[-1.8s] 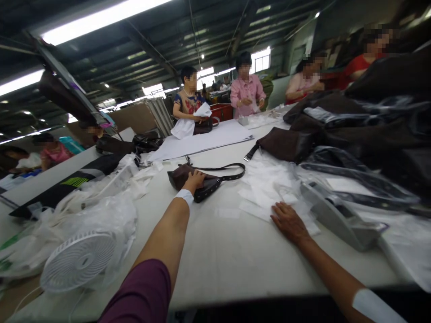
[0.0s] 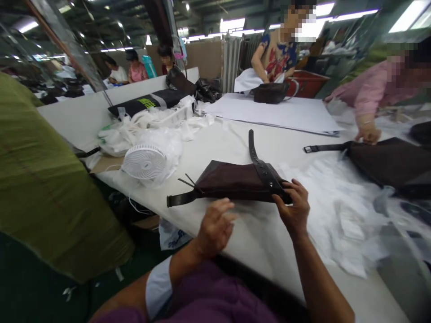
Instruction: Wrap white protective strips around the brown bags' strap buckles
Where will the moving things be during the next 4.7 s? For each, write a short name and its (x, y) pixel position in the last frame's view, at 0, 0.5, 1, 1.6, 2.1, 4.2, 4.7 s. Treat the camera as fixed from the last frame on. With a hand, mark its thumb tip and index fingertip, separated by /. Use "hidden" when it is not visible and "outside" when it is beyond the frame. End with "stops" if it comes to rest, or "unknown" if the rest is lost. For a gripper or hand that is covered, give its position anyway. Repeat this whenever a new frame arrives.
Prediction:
brown bag with studded strap: (237, 181) (242, 186) (250, 194) (245, 186) stops
white protective strip: hidden hidden hidden hidden (337, 233) (318, 288) (294, 297)
left hand: (230, 226)/(237, 220) (217, 223)/(216, 221) (249, 247)/(248, 245) (236, 238)/(238, 236) (236, 238)/(237, 237) unknown
right hand: (275, 196)/(278, 194) (279, 203)/(277, 188) (324, 254)/(318, 242) (320, 229)/(320, 226) (340, 224)/(340, 229) (323, 290)/(326, 298) (297, 287)/(297, 290)

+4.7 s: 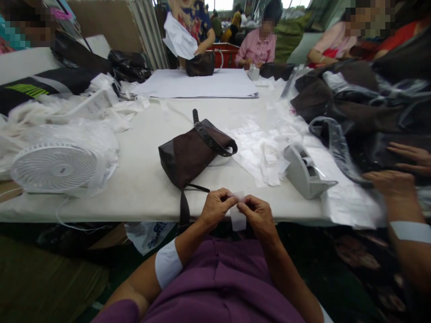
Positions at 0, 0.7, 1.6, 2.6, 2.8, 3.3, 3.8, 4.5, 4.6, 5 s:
white protective strip: (238, 212) (231, 214) (227, 227) hidden hidden hidden hidden (197, 204) (197, 204) (190, 195)
left hand: (239, 199)/(236, 202) (235, 201)/(231, 204) (200, 192)/(196, 191) (198, 187)/(199, 187) (197, 188)/(198, 188) (197, 190)/(197, 188) (198, 190)/(197, 191) (188, 194)/(185, 192) (187, 192)/(185, 191) (184, 186)/(181, 188)
right hand: (239, 205)/(240, 207) (243, 201)/(237, 197) (228, 205)/(226, 208) (209, 196)/(209, 199) (208, 196)/(207, 198) (207, 195)/(207, 197) (205, 193)/(204, 195) (186, 183)/(185, 185) (185, 182)/(183, 184) (180, 178)/(180, 177)

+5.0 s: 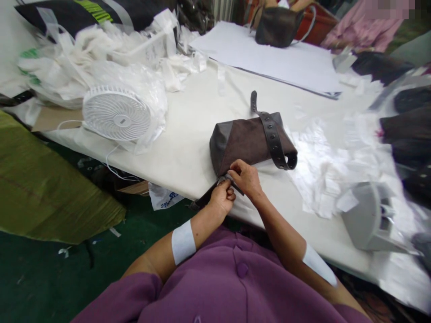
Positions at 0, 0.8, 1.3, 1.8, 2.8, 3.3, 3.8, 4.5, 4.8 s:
white protective strip: (236, 194) (237, 196) (237, 200) (236, 200) (240, 198) (237, 199) (238, 199) (237, 204) (234, 204)
right hand: (232, 172)/(231, 171) (228, 177)/(230, 180) (224, 176)/(227, 179) (225, 175)/(226, 178) (225, 176)/(226, 180) (222, 177)/(224, 179) stops

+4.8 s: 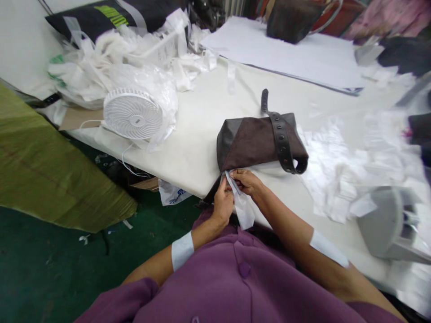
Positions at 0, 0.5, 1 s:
white protective strip: (241, 203) (241, 203) (232, 197)

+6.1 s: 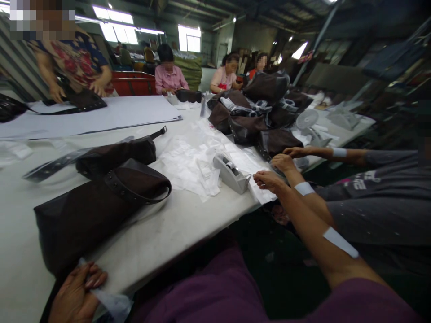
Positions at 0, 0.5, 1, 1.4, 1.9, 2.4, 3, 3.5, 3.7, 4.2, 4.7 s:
brown bag with studded strap: hidden hidden (91, 214) (81, 224) (79, 229) (83, 227) (83, 226) (89, 223) (91, 223) (98, 220) (91, 224)
white protective strip: hidden hidden outside outside (65, 310) (67, 307) (58, 319) outside outside outside outside
piece of clear tape: (251, 176) (255, 186) (141, 244) (51, 308) hidden hidden hidden hidden hidden hidden hidden
right hand: (252, 178)/(255, 179) (252, 185)/(257, 186) (145, 241)/(150, 237) (55, 311)/(62, 310) (64, 308)/(76, 304) (67, 306)/(80, 297) (57, 312)/(70, 302) (69, 306)/(72, 300) (75, 303)/(76, 299) (80, 299)/(89, 289) (99, 262)/(109, 256)

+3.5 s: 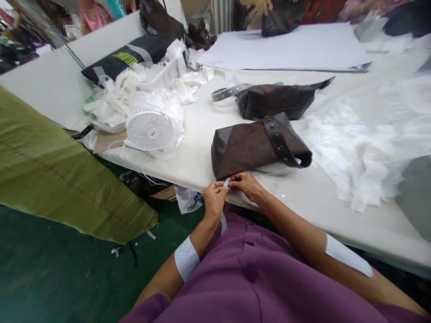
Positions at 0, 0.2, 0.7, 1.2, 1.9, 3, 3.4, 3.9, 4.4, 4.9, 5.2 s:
white protective strip: (224, 205) (226, 213) (230, 215) (233, 218) (232, 217) (269, 201) (270, 203) (272, 204) (275, 204) (275, 207) (275, 209)
left hand: (228, 187)/(225, 185) (230, 189)/(225, 185) (230, 190)/(225, 186) (229, 188)/(223, 186) (231, 192)/(228, 187) (226, 188)/(225, 185) (228, 189)/(227, 190) (228, 188)/(229, 184) (235, 190)/(238, 191) (236, 197)/(236, 193) (237, 198)/(236, 199)
right hand: (228, 185)/(228, 183) (229, 186)/(228, 184) (229, 186)/(232, 184) (247, 175)/(251, 175) (228, 188)/(232, 191) (240, 185)/(243, 186) (240, 185)/(243, 186) (242, 185)/(244, 186) (243, 186)/(246, 187) stops

